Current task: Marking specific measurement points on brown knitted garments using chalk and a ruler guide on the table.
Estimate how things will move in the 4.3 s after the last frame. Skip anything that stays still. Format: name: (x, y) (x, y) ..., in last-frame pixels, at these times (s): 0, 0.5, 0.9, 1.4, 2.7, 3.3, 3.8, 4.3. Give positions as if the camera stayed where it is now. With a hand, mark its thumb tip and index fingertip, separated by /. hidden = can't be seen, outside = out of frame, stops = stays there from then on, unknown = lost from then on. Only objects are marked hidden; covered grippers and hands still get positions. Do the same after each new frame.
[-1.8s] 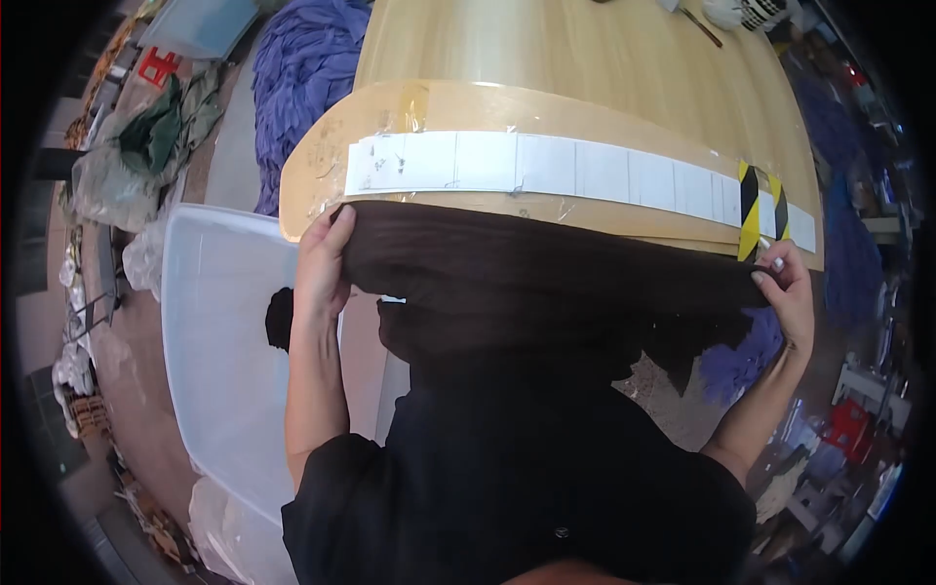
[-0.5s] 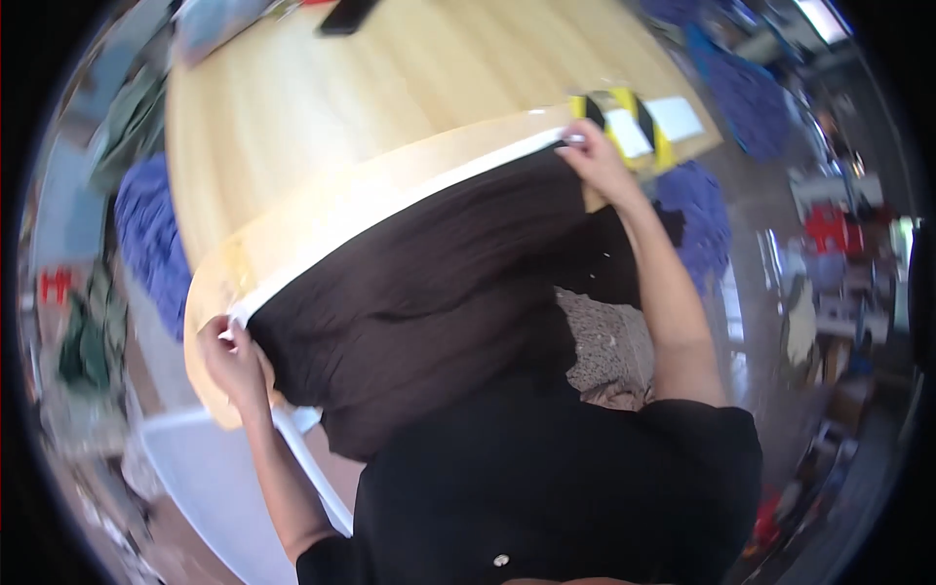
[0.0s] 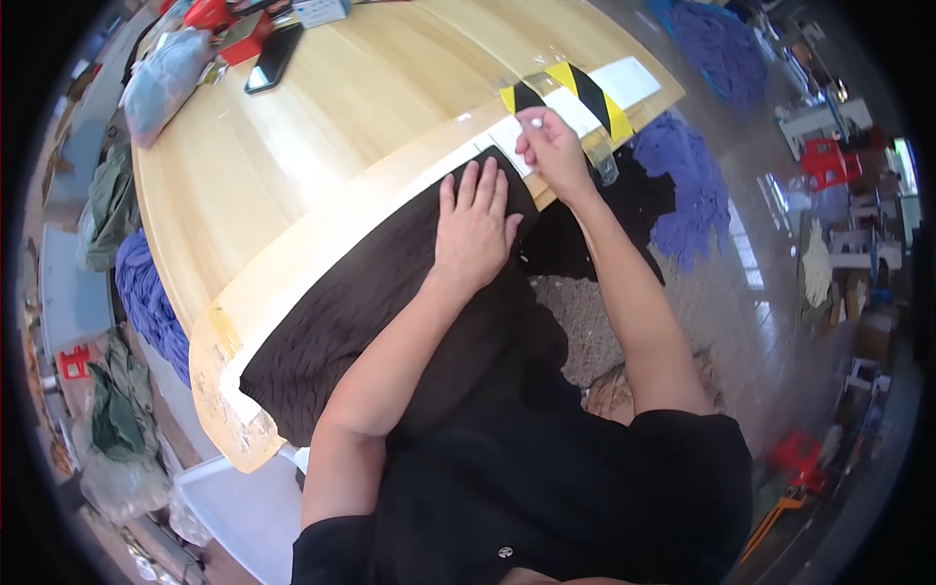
dark brown knitted garment: (388, 285) (388, 285) (388, 285) (388, 285) (388, 285) (388, 285) (372, 294) (380, 200)
white chalk stick: (535, 123) (506, 144) (500, 145) (445, 174) (301, 291) (260, 332) (308, 366) hidden
left hand: (518, 216)/(503, 173) (520, 216)/(507, 174) (523, 216)/(511, 174) (519, 213)/(507, 178) (536, 205)/(520, 166) (533, 205)/(518, 167) (199, 335)/(177, 323) (338, 437)/(343, 396)
right hand: (520, 129)/(516, 121) (503, 152)/(497, 148) (493, 151)/(499, 151) (446, 180)/(445, 174) (299, 299)/(303, 293) (261, 328)/(265, 322) (355, 383)/(325, 383) unknown

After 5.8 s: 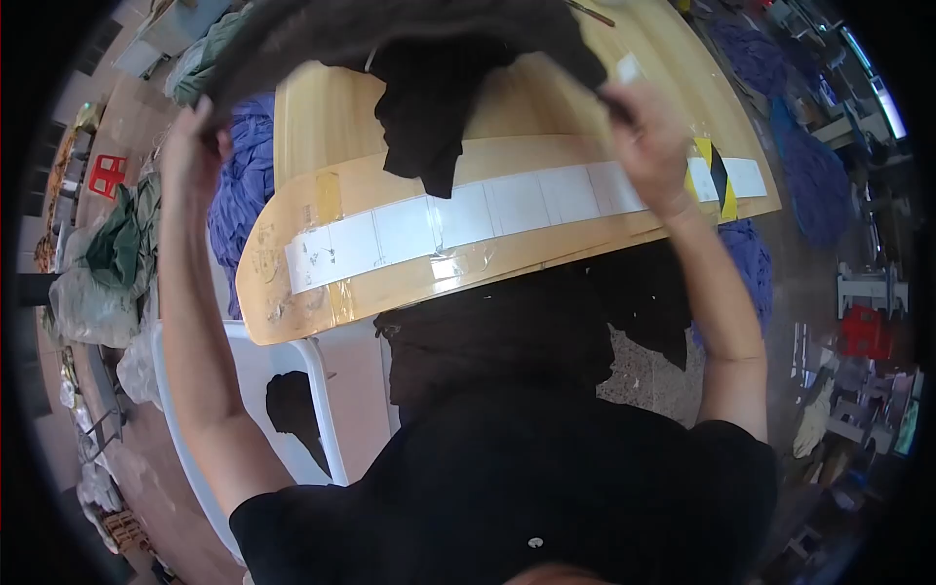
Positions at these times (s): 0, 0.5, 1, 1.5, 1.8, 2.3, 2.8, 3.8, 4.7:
dark brown knitted garment: (431, 51) (432, 141) (454, 155) (459, 151) (464, 149) (459, 157) stops
white chalk stick: (627, 69) (641, 139) (644, 155) (646, 167) (643, 163) (670, 170) (650, 191) (556, 198) (434, 221)
left hand: (173, 92)/(182, 89) (295, 241)/(295, 248) (323, 260)/(321, 264) (606, 223)/(615, 213) (627, 222)/(636, 211) (627, 225)/(642, 209) (638, 252)/(652, 219) (634, 246)/(649, 216) (653, 248)/(658, 218)
right hand: (619, 100)/(617, 76) (646, 172)/(624, 145) (646, 201)/(625, 178) (638, 178)/(629, 168) (636, 171)/(627, 164) (678, 163)/(666, 160) (651, 195)/(644, 189) (557, 205)/(557, 199) (433, 228)/(434, 224)

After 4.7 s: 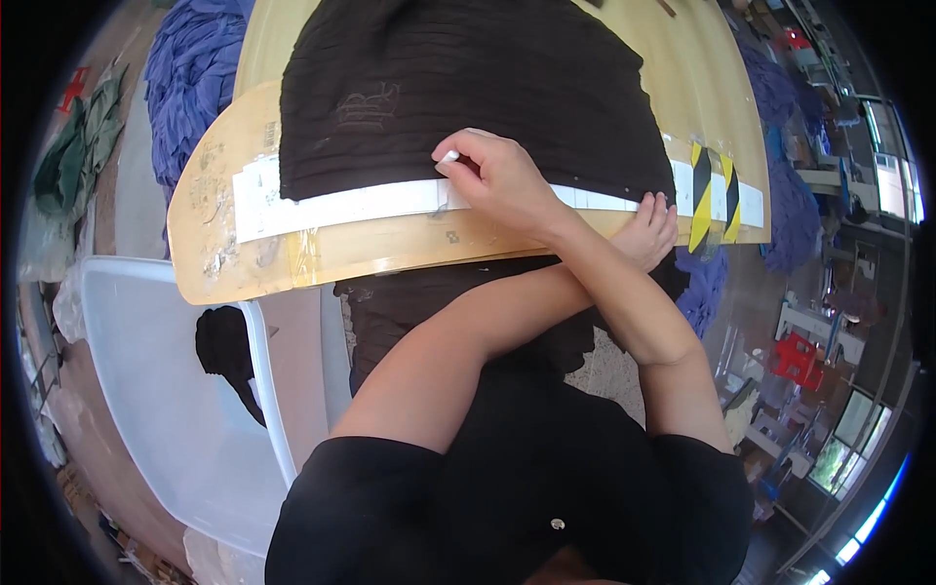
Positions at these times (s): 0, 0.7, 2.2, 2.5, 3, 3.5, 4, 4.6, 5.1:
dark brown knitted garment: (409, 304) (409, 304) (424, 314) (409, 324) (416, 331) (464, 561) (491, 475) (464, 484) (522, 488)
white chalk stick: (449, 158) (358, 153) (484, 285) (494, 277) (527, 256) (380, 402) (736, 312) (616, 412) (506, 474)
left hand: (659, 248)/(674, 221) (664, 243)/(675, 215) (330, 292)/(321, 275) (279, 297)/(296, 281) (301, 286)/(333, 273) unknown
right hand: (448, 166)/(447, 161) (361, 155)/(366, 157) (485, 318)/(480, 300) (489, 308)/(487, 292) (514, 284)/(514, 270) (399, 430)/(369, 418) (658, 371)/(687, 344) (475, 473)/(464, 511) (514, 497)/(495, 489)

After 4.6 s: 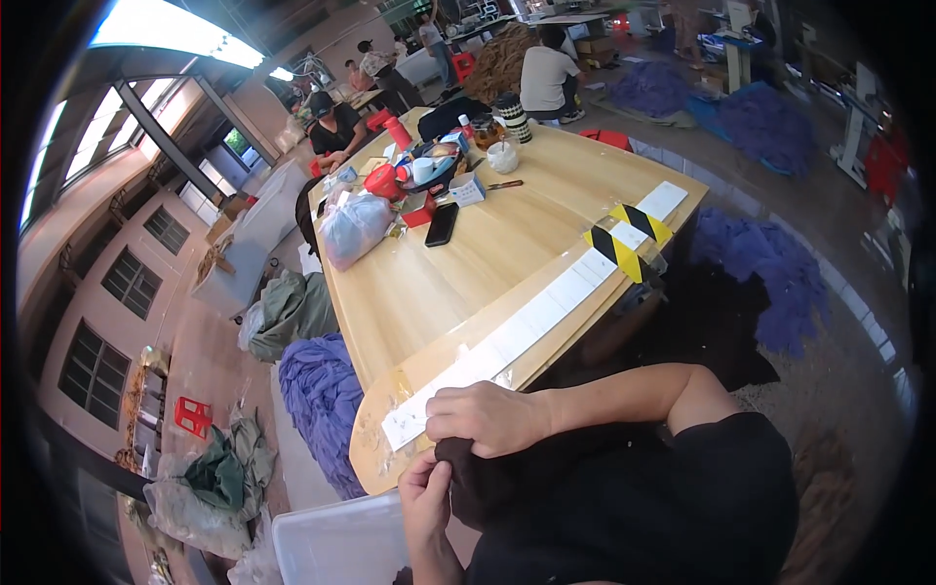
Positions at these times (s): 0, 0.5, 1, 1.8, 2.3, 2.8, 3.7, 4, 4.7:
dark brown knitted garment: (505, 483) (529, 460) (528, 438) (558, 423) (546, 436) (536, 445) (543, 407) (548, 407) (560, 405)
white chalk stick: (474, 375) (465, 425) (480, 402) (501, 370) (498, 394) (486, 385) (598, 229) (596, 248) (599, 250)
left hand: (443, 468)/(447, 453) (458, 455)/(457, 448) (463, 464)/(471, 450) (502, 430)/(507, 410) (464, 466)/(469, 438) (453, 409)/(457, 405) (402, 428)/(405, 429) (402, 421)/(406, 422) (405, 420)/(406, 422)
right hand: (464, 439)/(443, 436) (490, 447)/(471, 439) (512, 387)/(505, 376) (510, 413)/(492, 395) (518, 419)/(497, 410) (494, 415)/(479, 394) (592, 237)/(590, 232) (589, 254)/(589, 252) (592, 260)/(591, 255)

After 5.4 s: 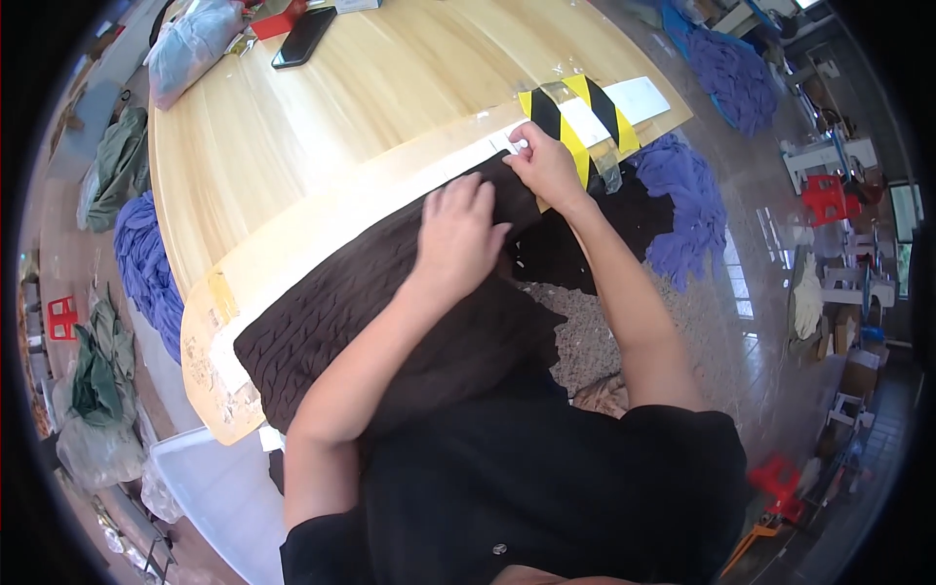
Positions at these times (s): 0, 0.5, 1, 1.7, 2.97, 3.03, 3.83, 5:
dark brown knitted garment: (388, 292) (386, 310) (386, 310) (386, 310) (386, 310) (386, 310) (386, 310) (286, 175)
white chalk stick: (519, 145) (555, 132) (531, 142) (468, 172) (314, 263) (314, 271) (269, 303) hidden
left hand: (494, 227)/(481, 186) (534, 210)/(522, 169) (540, 211)/(526, 168) (536, 214)/(530, 176) (554, 205)/(532, 162) (557, 206)/(535, 163) (556, 210)/(539, 168) (284, 399)/(277, 396)
right hand: (509, 161)/(517, 143) (542, 137)/(542, 131) (527, 147)/(520, 140) (470, 176)/(468, 168) (316, 268)/(317, 261) (313, 276)/(312, 270) (268, 315)/(278, 304) unknown

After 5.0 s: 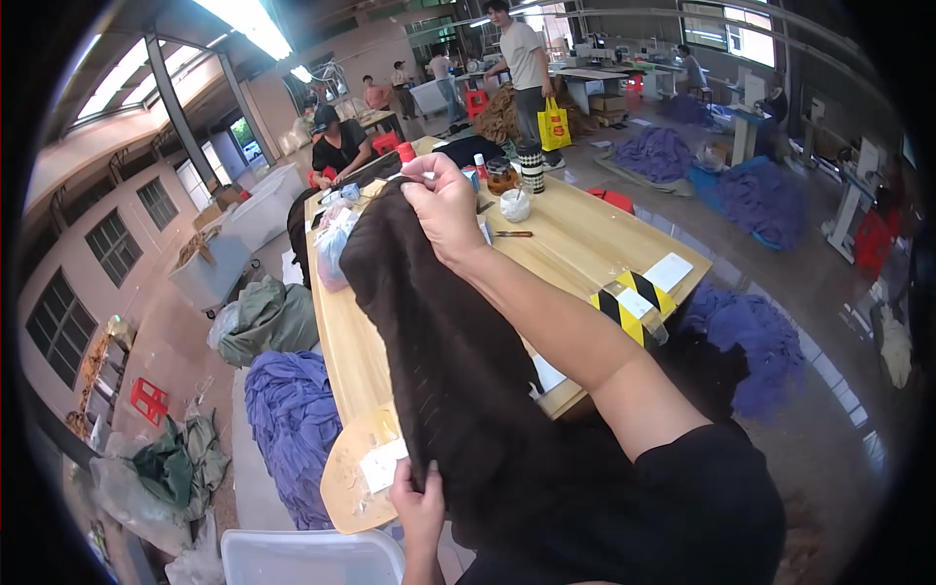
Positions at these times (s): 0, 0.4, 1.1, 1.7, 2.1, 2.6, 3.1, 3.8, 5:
dark brown knitted garment: (446, 351) (499, 421) (497, 438) (491, 448) (497, 381) (492, 376) (439, 278) (431, 296) (450, 343)
white chalk stick: (429, 175) (422, 394) (436, 336) (475, 351) (582, 283) (559, 287) (562, 238) (537, 218) (573, 319)
left hand: (437, 468)/(432, 466) (461, 464)/(458, 452) (462, 458)/(453, 476) (441, 387)/(465, 379) (301, 385)/(321, 365) (519, 388)/(534, 393) (363, 220)/(382, 205) (273, 298)/(285, 293) (367, 426)/(369, 431)
right hand: (403, 196)/(404, 179) (426, 407)/(421, 402) (438, 354)/(433, 347) (493, 389)/(480, 367) (588, 313)/(581, 298) (568, 320)/(559, 305) (571, 272)/(565, 255) (546, 238)/(540, 232) (584, 334)/(574, 332)

